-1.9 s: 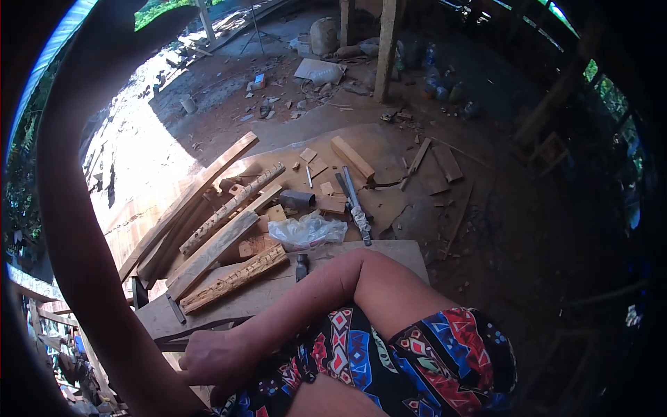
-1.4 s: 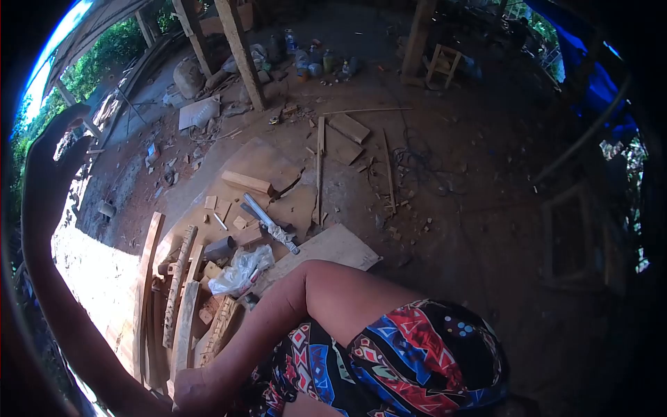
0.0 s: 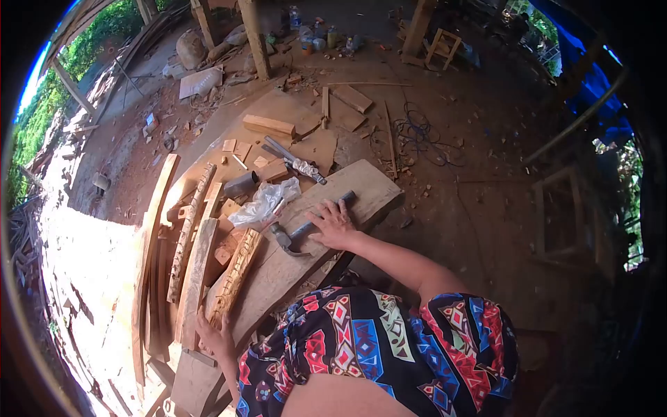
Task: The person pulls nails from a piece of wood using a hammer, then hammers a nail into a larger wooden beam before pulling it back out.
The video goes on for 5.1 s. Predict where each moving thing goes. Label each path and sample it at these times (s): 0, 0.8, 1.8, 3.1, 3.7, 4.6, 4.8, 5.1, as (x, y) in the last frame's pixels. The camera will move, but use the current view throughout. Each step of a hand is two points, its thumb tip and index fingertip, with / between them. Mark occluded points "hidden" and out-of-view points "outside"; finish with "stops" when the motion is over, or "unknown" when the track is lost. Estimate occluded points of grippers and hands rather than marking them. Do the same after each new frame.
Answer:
claw hammer: (307, 226) (291, 238) (265, 258) (223, 299) (218, 318) (241, 293) (242, 291) (248, 273)
short yellowish wood piece studded with nails: (233, 278) (227, 293) (233, 287) (221, 300) (221, 299) (229, 288) stops
left hand: (225, 314)/(201, 306) (232, 310)/(209, 302) (218, 307)/(212, 306) stops
right hand: (312, 239)/(308, 213) (306, 236)/(297, 216) (265, 260)/(271, 253) (256, 284)/(259, 283) (247, 301)/(249, 297) (256, 289)/(262, 283) (258, 286)/(262, 282) (262, 270)/(271, 268)

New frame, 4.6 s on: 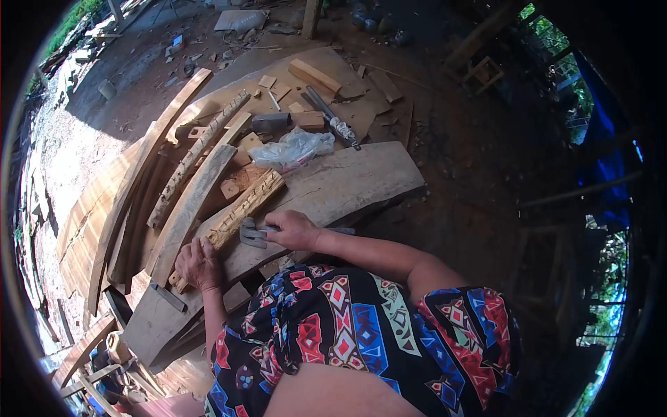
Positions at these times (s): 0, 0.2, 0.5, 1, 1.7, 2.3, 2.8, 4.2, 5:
claw hammer: (263, 232) (270, 229) (284, 210) (295, 194) (297, 178) (282, 199) (260, 215) (222, 248) (256, 226)
short yellowish wood piece studded with nails: (229, 225) (230, 226) (228, 225) (220, 230) (217, 234) (216, 236) stops
left hand: (206, 242)/(200, 240) (206, 241)/(200, 240) (206, 241)/(200, 239) (203, 241)/(196, 241) (202, 242)/(196, 241) (203, 242)/(195, 242) (202, 243)/(193, 242) (190, 251)/(178, 244) (192, 249)/(190, 247)
right hand: (263, 235)/(269, 230) (269, 231)/(273, 228) (279, 215)/(286, 216) (284, 200)/(286, 204) (288, 178)/(288, 184) (275, 206)/(278, 210) (257, 226)/(259, 230) (218, 253)/(226, 258) (253, 231)/(255, 237)

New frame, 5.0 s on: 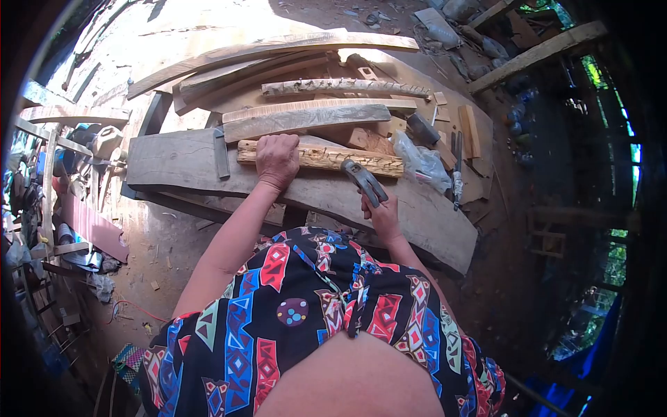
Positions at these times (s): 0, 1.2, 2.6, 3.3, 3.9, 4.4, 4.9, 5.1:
claw hammer: (368, 188) (413, 196) (381, 191) (430, 219) stops
short yellowish wood piece studded with nails: (321, 157) (322, 158) (321, 156) (325, 156) (326, 156) (338, 90) (335, 79) (338, 87)
left hand: (296, 146)/(296, 143) (296, 146)/(297, 142) (296, 145)/(297, 141) (303, 148)/(303, 138) (308, 170)/(308, 138) (323, 101)/(308, 109) (317, 91)/(308, 72) (312, 98)/(306, 75)
right hand: (364, 188)/(358, 193) (412, 190)/(405, 193) (375, 195)/(376, 202) (419, 210)/(432, 207) stops

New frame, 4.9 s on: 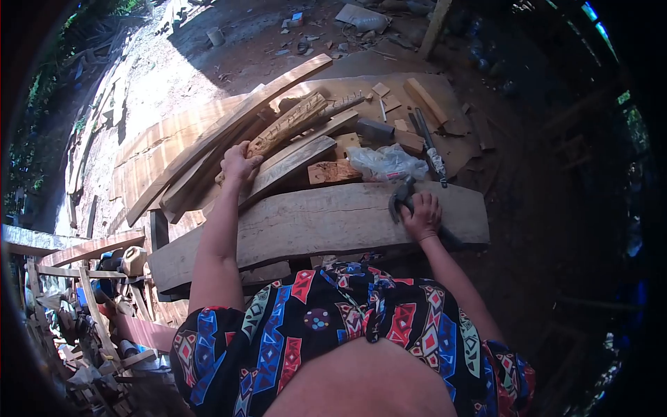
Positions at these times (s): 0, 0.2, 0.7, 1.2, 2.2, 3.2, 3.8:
claw hammer: (415, 212) (415, 212) (415, 212) (415, 212) (412, 192) (395, 109) (401, 111)
left hand: (261, 156)/(247, 143) (260, 163)/(247, 147) (313, 385)/(325, 362) (289, 408)/outside (288, 221)/(280, 202) stops
right hand: (404, 208)/(415, 200) (404, 208)/(414, 201) (404, 208)/(414, 199) (404, 207)/(415, 199) (413, 201)/(416, 199) (394, 115)/(397, 107) (379, 187)/(376, 180)

